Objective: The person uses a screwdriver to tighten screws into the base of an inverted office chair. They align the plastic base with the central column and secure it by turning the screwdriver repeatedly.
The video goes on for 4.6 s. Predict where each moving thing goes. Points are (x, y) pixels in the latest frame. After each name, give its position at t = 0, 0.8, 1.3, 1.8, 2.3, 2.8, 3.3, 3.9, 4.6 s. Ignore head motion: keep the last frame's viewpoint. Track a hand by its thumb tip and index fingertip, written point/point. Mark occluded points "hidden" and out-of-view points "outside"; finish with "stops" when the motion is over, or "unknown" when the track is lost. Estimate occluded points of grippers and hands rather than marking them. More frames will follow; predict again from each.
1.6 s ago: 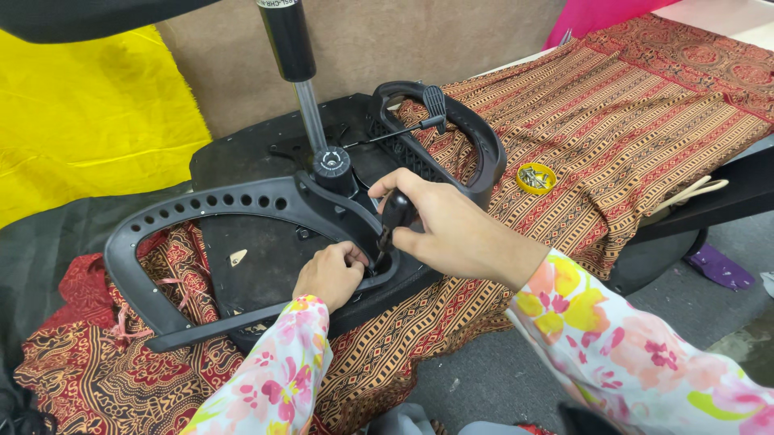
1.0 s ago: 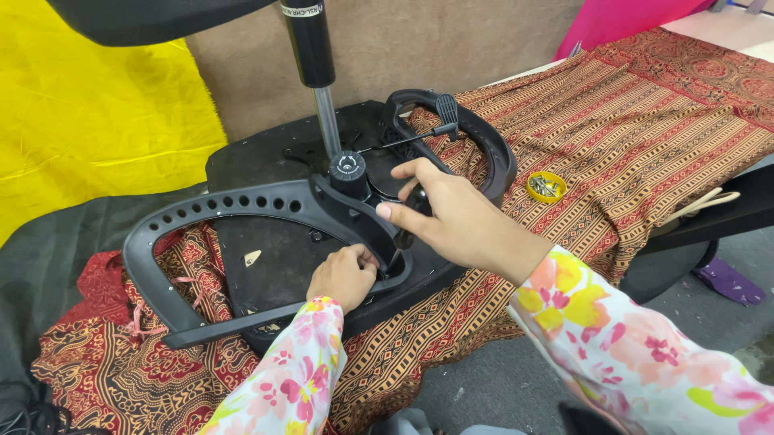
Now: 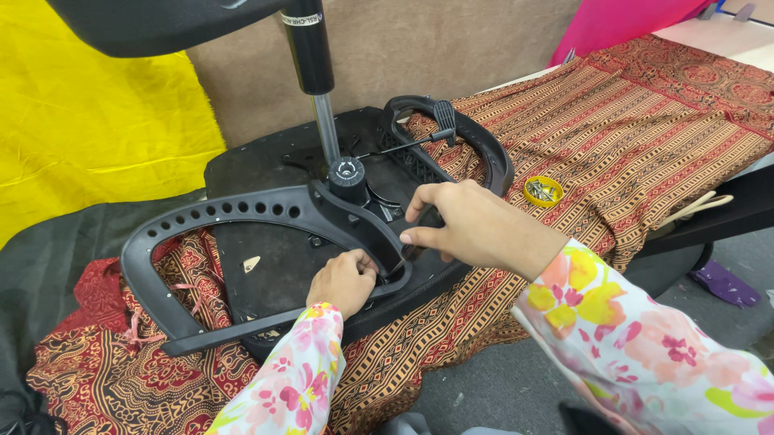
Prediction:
black-handled screwdriver: (416, 243) (436, 229) (423, 236) (413, 247) (411, 250) (408, 265) (404, 267) (432, 267) (413, 234)
left hand: (371, 271)/(372, 272) (379, 283)/(387, 278) (384, 284)/(385, 283) (382, 283)/(383, 284) (386, 283)/(383, 279) (387, 279)/(380, 272) (384, 281)/(376, 277) (384, 281)/(377, 276) (384, 270)/(376, 270)
right hand: (413, 241)/(427, 227) (480, 217)/(468, 221) (472, 233)/(455, 235) (464, 241)/(450, 243) (462, 245)/(448, 245) (439, 271)/(425, 262) (426, 269)/(415, 282) (424, 280)/(416, 278) (396, 272)/(416, 261)

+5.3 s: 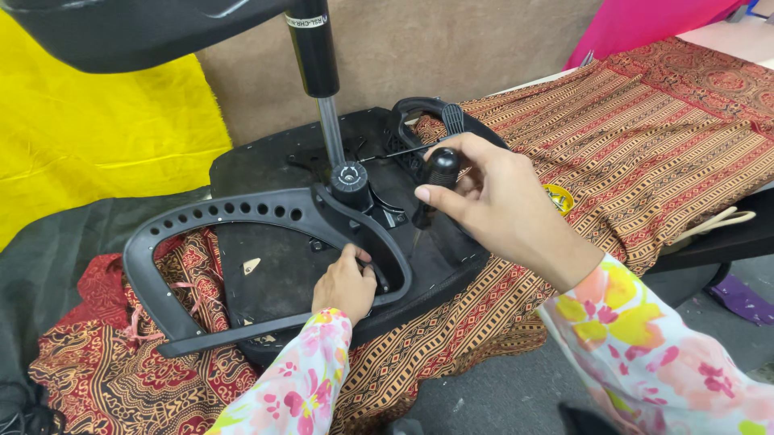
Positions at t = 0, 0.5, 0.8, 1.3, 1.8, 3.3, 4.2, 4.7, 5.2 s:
black-handled screwdriver: (426, 205) (398, 240) (400, 238) (394, 242) (392, 241) (405, 245) stops
left hand: (368, 268)/(364, 260) (372, 271)/(368, 264) (375, 274)/(371, 268) stops
right hand: (429, 197)/(440, 167) (391, 236)/(401, 205) (398, 237)/(402, 206) (389, 241)/(383, 204) (377, 239)/(367, 204) (390, 223)/(399, 202) (400, 239)/(377, 200) (383, 230)/(391, 202) (381, 259)/(391, 215)

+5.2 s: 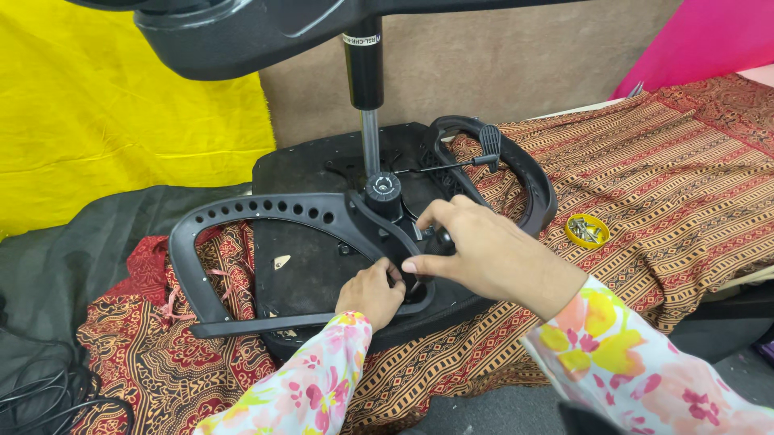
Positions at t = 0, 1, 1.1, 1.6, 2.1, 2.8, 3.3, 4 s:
black-handled screwdriver: (431, 256) (433, 259) (437, 262) (437, 261) (436, 260) (429, 258) (431, 252) (450, 259)
right hand: (409, 268)/(423, 226) (409, 268)/(424, 229) (431, 231)/(449, 227) (433, 237)/(451, 223) (432, 239)/(452, 233) (414, 271)/(414, 239) (422, 265)/(409, 230) (453, 253)/(466, 240)

